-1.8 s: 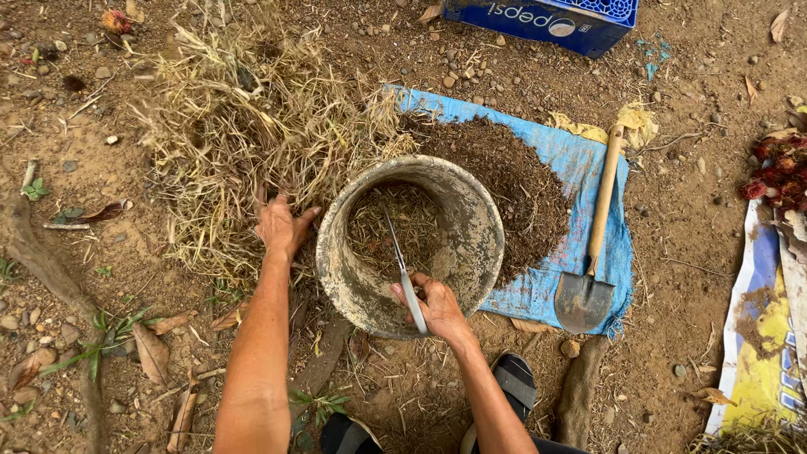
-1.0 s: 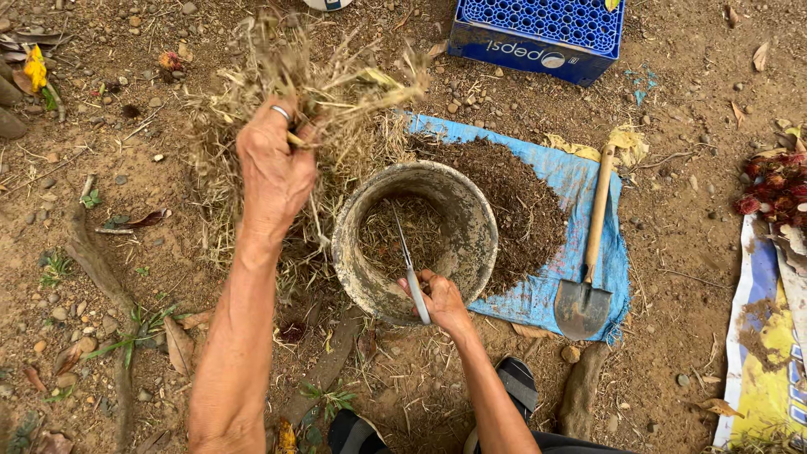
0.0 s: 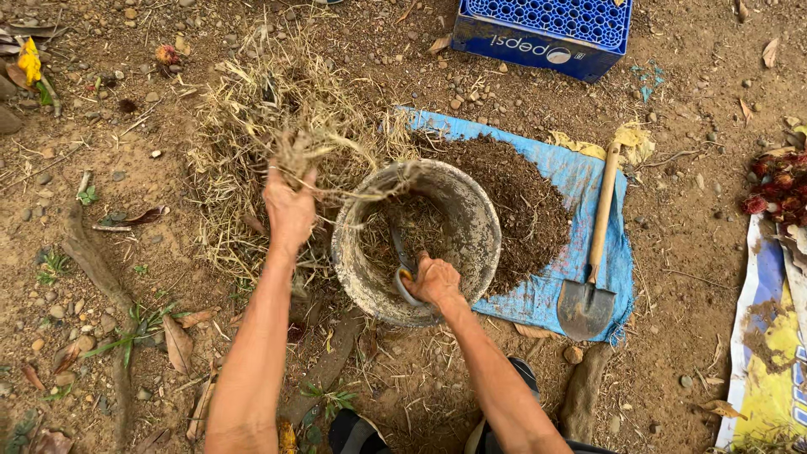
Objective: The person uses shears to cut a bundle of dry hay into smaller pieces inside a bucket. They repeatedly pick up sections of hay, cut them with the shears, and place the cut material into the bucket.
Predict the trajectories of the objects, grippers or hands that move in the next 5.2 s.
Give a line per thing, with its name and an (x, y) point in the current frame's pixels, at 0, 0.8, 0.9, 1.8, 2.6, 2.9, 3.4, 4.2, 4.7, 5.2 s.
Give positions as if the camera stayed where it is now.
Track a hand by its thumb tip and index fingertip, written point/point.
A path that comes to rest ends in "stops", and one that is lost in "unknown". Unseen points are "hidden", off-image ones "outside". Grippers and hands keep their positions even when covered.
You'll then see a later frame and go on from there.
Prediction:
bundle of dry hay: (303, 154) (320, 210) (329, 214) (373, 248) (488, 244) (462, 252) (407, 230) (411, 223) (453, 223) (431, 203)
left hand: (317, 171)/(295, 152) (350, 228)/(336, 199) (356, 233)/(341, 202) (311, 183)/(287, 202) (280, 204)/(260, 225) (327, 196)/(366, 224) (385, 206)/(396, 201) (372, 211)/(378, 176) (334, 170)/(347, 155) (407, 220)/(417, 229)
right hand: (404, 278)/(424, 273) (311, 303)/(340, 181) (314, 289)/(346, 184) (358, 274)/(354, 277) (530, 226)/(527, 213) (494, 235)/(484, 228) (409, 240)/(424, 216) (421, 231)/(433, 203) (465, 214)/(466, 208) (404, 218)/(435, 190)

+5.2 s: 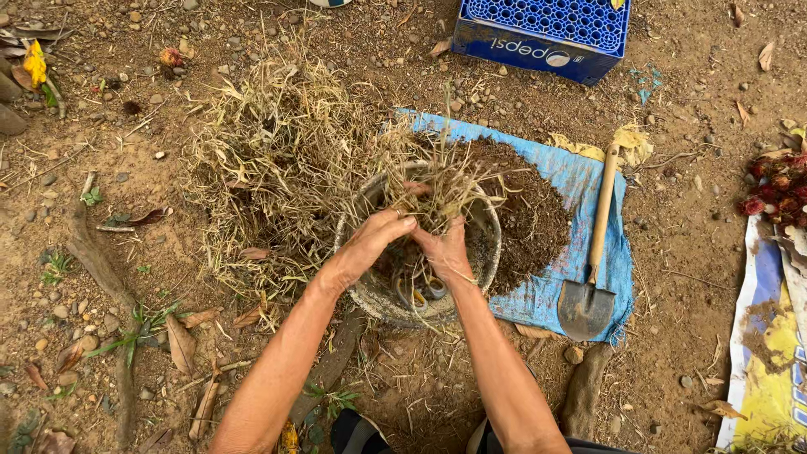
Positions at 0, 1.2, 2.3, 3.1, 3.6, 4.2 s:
bundle of dry hay: (435, 208) (506, 234) (450, 216) (372, 204) (384, 209) (418, 205)
left hand: (411, 225)/(421, 233) (293, 226)/(269, 164) (469, 256)/(436, 202) (378, 198)/(377, 221) (385, 203)/(358, 203) (439, 240)/(394, 220)
right hand: (408, 222)/(439, 194) (555, 215)/(534, 227) (445, 222)/(463, 200) (372, 315)/(409, 244) (383, 261)/(425, 215) (428, 240)/(422, 244)

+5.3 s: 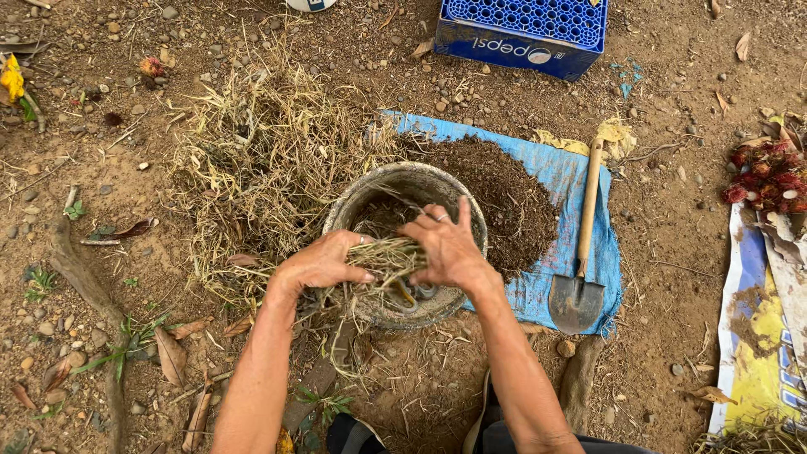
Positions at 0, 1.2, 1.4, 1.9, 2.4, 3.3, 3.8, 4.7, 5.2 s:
grey-handled shears: (398, 285) (398, 285) (398, 285) (398, 285) (392, 268) (412, 269) (417, 286) (393, 302) (417, 286)
bundle of dry hay: (385, 259) (397, 234) (395, 237) (377, 241) (358, 237) (332, 224) (312, 224) (373, 242) (322, 217)
left hand: (370, 284)/(377, 261) (394, 267)/(382, 256) (408, 264)/(389, 240) (387, 254)/(360, 243) (369, 249)/(326, 223) (344, 243)/(299, 216) (329, 230)/(280, 213) (379, 268)/(341, 226) (340, 238)/(297, 209)
right hand: (414, 288)/(400, 232) (403, 226)/(429, 205) (409, 218)/(417, 205) (402, 275)/(419, 220) (408, 284)/(406, 243) (400, 281)/(410, 278) (411, 295)/(403, 299) (374, 312)/(389, 291) (423, 308)/(403, 297)

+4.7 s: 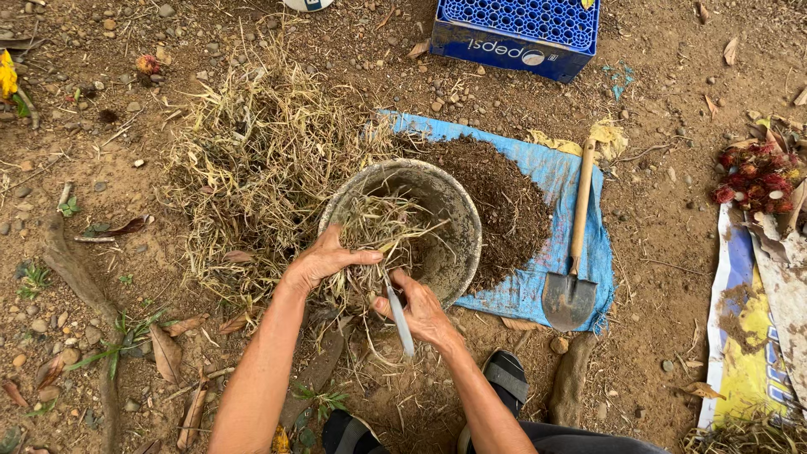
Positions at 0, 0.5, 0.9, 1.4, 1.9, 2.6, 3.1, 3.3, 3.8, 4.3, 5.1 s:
grey-handled shears: (392, 295) (417, 277) (414, 263) (420, 266) (429, 262) (432, 260) (431, 268) (433, 262) (411, 274) (439, 266) (427, 266)
bundle of dry hay: (372, 237) (322, 211) (347, 242) (354, 230) (372, 240) (375, 242) (361, 203) (366, 198) (374, 215) (355, 209) (354, 247)
left hand: (378, 261)/(340, 222) (340, 231)/(297, 204) (353, 261)/(323, 235) (358, 243)/(339, 237) (378, 253)/(359, 222) (383, 252)/(363, 248) (368, 212)/(341, 179) (370, 211)/(340, 182) (396, 223)/(360, 190) (366, 220)/(347, 192) (354, 263)/(332, 220)
right hand: (373, 305)/(387, 286) (422, 300)/(401, 292) (400, 278)/(403, 279) (411, 291)/(407, 286) (414, 277)/(423, 283) (419, 276)/(423, 282) (427, 292)/(418, 287) (435, 280)/(421, 279) (401, 287)/(400, 286) (430, 290)/(423, 281) (418, 278)/(420, 289)

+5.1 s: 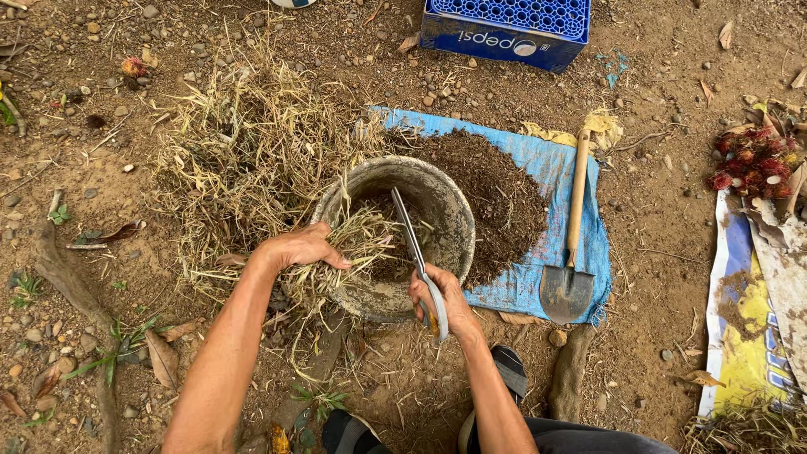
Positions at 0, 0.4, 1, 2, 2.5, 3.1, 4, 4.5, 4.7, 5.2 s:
grey-handled shears: (420, 267) (424, 271) (416, 269) (413, 272) (418, 274) (424, 273) (410, 283) (426, 271) (418, 275) (422, 267)
bundle of dry hay: (345, 250) (329, 223) (352, 253) (356, 253) (352, 247) (363, 254) (360, 261) (354, 254) (359, 268) (358, 262)
left hand: (346, 267)/(323, 223) (337, 233)/(314, 198) (358, 269)/(337, 231) (366, 269)/(342, 231) (337, 263)/(325, 255) (342, 252)/(329, 259) (330, 266)/(350, 234) (349, 273)/(329, 242) (354, 288)/(343, 243) (355, 278)/(346, 235)
right hand: (411, 280)/(413, 290) (427, 292)/(410, 288) (404, 288)/(409, 291) (401, 294)/(412, 297) (415, 298)/(409, 295) (414, 298)/(419, 296) (409, 320)/(404, 305) (434, 306)/(413, 293) (419, 312)/(410, 295) (412, 296)/(417, 294)

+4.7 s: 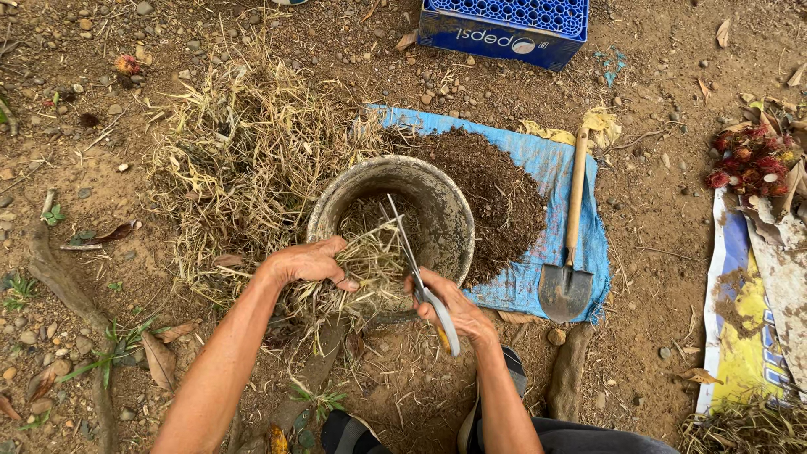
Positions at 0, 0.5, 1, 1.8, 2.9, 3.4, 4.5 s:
bundle of dry hay: (358, 267) (356, 262) (357, 267) (350, 252) (355, 253) (360, 251) (373, 249)
left hand: (353, 288)/(342, 242) (354, 278)/(345, 234) (358, 285)/(348, 240) (352, 269)/(335, 225) (355, 264)/(343, 236) (363, 262)/(351, 244) (369, 264)/(348, 251)
right hand: (418, 313)/(409, 295) (412, 296)/(416, 294) (407, 310)/(409, 297) (412, 316)/(409, 296) (402, 310)/(409, 290) (413, 299)/(414, 292) (406, 292)/(418, 292)

